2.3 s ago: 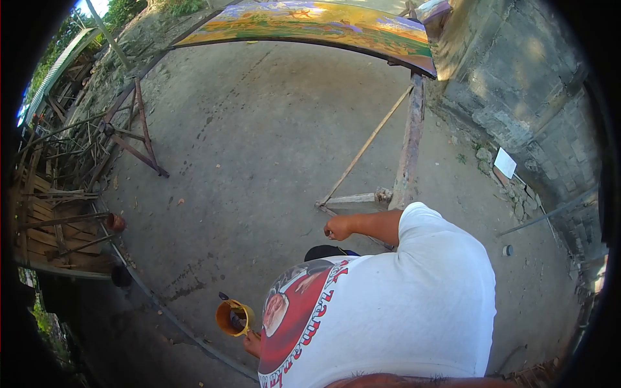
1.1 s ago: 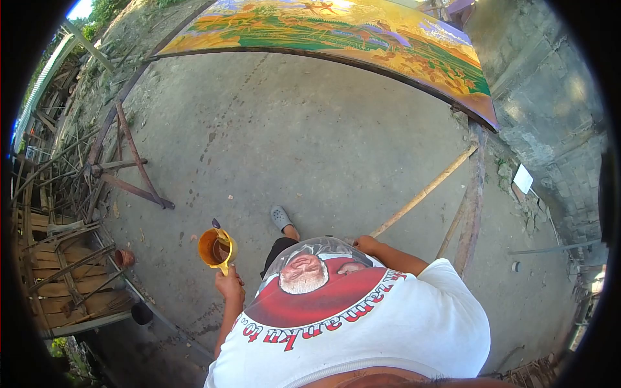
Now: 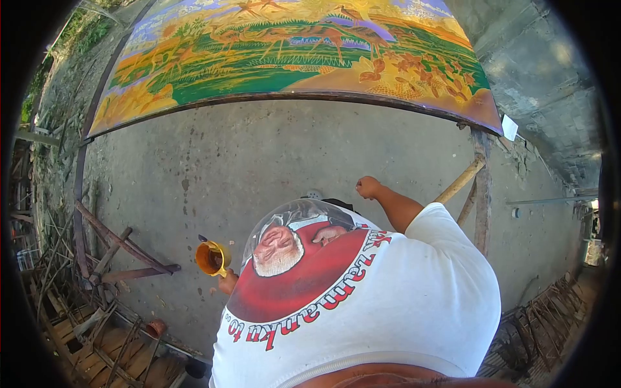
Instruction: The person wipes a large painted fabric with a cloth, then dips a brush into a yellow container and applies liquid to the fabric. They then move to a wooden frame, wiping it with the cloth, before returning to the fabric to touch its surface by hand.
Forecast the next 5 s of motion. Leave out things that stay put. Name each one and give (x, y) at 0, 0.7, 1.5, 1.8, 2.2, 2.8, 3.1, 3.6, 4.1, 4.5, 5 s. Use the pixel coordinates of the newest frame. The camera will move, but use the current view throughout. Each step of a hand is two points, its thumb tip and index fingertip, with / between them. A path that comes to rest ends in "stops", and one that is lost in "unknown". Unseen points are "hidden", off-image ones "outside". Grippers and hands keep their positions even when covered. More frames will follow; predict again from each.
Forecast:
yellow plastic cup with brush: (212, 258) (191, 233) (180, 226) (179, 232) (177, 231) stops
left hand: (229, 267)/(229, 270) (209, 236)/(209, 240) (197, 229)/(197, 232) stops
right hand: (357, 186)/(357, 188) (362, 197)/(362, 198) (347, 197)/(347, 198) (351, 196)/(351, 198) (346, 195)/(346, 196) stops

